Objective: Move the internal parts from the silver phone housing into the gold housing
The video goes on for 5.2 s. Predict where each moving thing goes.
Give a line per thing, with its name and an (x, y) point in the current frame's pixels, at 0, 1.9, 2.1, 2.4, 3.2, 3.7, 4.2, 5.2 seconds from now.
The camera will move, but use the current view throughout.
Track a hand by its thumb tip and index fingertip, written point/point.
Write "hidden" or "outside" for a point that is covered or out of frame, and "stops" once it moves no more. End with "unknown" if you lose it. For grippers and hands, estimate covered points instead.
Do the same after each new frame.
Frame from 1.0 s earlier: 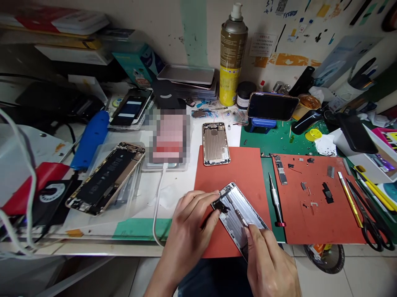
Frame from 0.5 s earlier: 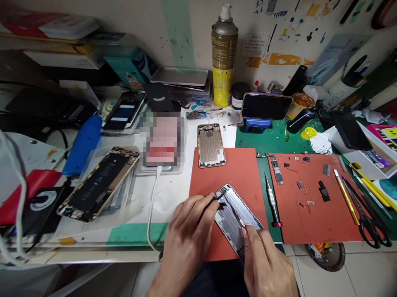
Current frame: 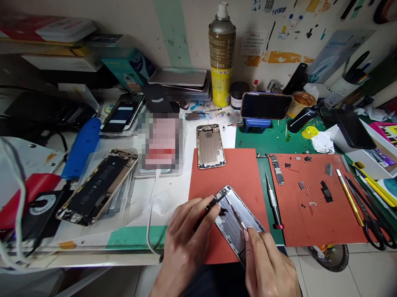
silver phone housing: (238, 224) (237, 239) (221, 274) (220, 269) (205, 247) (206, 255) (207, 252) (211, 255)
thin metal pry tool: (243, 226) (285, 249) (285, 240) (284, 232) (283, 205) (264, 194) (271, 195) (274, 198)
black flex cable: (221, 208) (213, 211) (197, 233) (200, 223) (192, 212) (197, 216) (199, 215) (201, 219)
left hand: (202, 217)/(221, 208) (190, 230)/(192, 208) (178, 237)/(222, 216) (187, 222)/(233, 221) (189, 205)/(215, 189) (197, 203)/(221, 193) (198, 204)/(221, 192) (200, 207)/(219, 192)
right hand: (250, 240)/(246, 229) (271, 262)/(264, 262) unknown

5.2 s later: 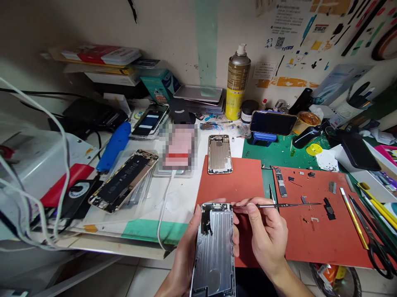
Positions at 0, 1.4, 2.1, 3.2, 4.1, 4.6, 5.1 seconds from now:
thin metal pry tool: (275, 205) (273, 202) (272, 232) (275, 205) (273, 205) (271, 203) (270, 202)
left hand: (209, 206)/(225, 196) (209, 207)/(224, 197) (209, 206)/(223, 197) (208, 207)/(230, 202) (208, 207)/(227, 200) (211, 208)/(232, 205) (210, 206)/(231, 204)
right hand: (250, 206)/(244, 206) (250, 202)/(245, 204) (240, 219)/(234, 213) (248, 206)/(242, 208) (246, 206)/(239, 209) stops

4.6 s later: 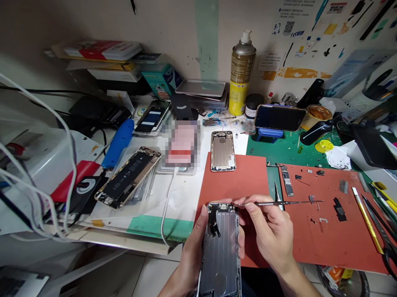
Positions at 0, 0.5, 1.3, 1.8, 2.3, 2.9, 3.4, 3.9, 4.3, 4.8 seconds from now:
left hand: (214, 206)/(235, 204) (213, 205)/(234, 202) (214, 204)/(236, 202) (213, 204)/(236, 201) (214, 203)/(236, 201) (213, 204)/(240, 214) (214, 204)/(234, 199) stops

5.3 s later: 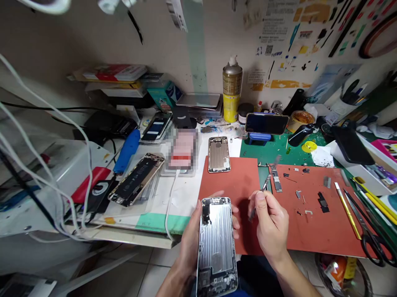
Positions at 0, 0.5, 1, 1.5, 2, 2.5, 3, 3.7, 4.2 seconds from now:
silver phone housing: (216, 245) (211, 253) (212, 256) (212, 250) (215, 247) (213, 250) stops
thin metal pry tool: (264, 188) (244, 205) (243, 207) (243, 207) (244, 205) (258, 209) (257, 200) (267, 212) (263, 207)
black flex cable: (208, 210) (200, 218) (208, 221) (207, 220) (204, 217) (204, 218) (204, 219) (209, 219) (212, 219)
left hand: (206, 199)/(222, 191) (195, 207)/(219, 197) (201, 211)/(220, 197) (201, 209)/(217, 196) (201, 206)/(221, 197) (202, 207)/(223, 197) (203, 206)/(225, 196) (202, 207)/(230, 202) (206, 207)/(230, 201)
right hand: (259, 196)/(251, 210) (249, 215)/(250, 214) (219, 246)/(208, 234) (219, 250)/(209, 239) (251, 213)/(249, 213) (258, 216)/(257, 197) (248, 206)/(248, 217) (246, 211)/(235, 210) (242, 208)/(234, 209)

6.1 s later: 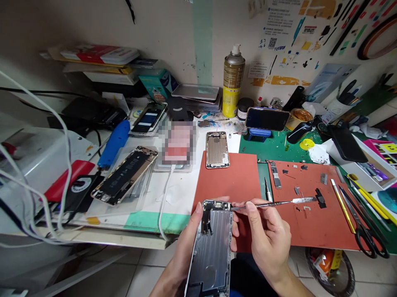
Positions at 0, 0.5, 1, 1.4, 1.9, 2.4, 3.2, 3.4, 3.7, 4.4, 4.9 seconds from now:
silver phone housing: (212, 250) (214, 250) (214, 247) (213, 247) (214, 246) (214, 244) (214, 242) (214, 244) (211, 250) (204, 266) (214, 249)
thin metal pry tool: (272, 204) (275, 211) (272, 200) (283, 212) (278, 218) (277, 205) (277, 207) (276, 208) (269, 199) (246, 189) (246, 189)
left hand: (206, 201)/(229, 199) (206, 205)/(226, 196) (206, 202)/(227, 200) (205, 202)/(228, 198) (205, 203)/(227, 196) (205, 203)/(229, 202) (206, 202)/(227, 201) (207, 202)/(227, 200) (201, 201)/(225, 194) (191, 211)/(213, 197) (193, 196)/(213, 188)
right hand: (249, 208)/(241, 210) (249, 211)/(240, 212) (251, 203)/(245, 208) (256, 208)/(249, 208) (255, 211)/(246, 209) (254, 207)/(245, 210) (253, 211)/(245, 211) (252, 212)/(244, 210) (264, 203)/(257, 209) (228, 226)/(220, 216) (228, 220)/(224, 218)

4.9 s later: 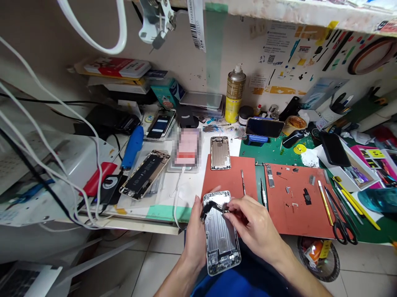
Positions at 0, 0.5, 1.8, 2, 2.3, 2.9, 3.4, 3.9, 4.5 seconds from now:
silver phone housing: (220, 232) hidden (226, 205) stops
black flex cable: (213, 205) (236, 196) (247, 232) (247, 231) (245, 228) (242, 226) (242, 226) (247, 220) (241, 162)
right hand: (230, 212)/(227, 211) (250, 213)/(252, 196) (254, 229)/(252, 213) (256, 226)/(252, 212) (254, 227)/(249, 217) (248, 222)/(243, 226) (247, 222)/(241, 226) (253, 212)/(248, 215) (246, 154)/(248, 158)

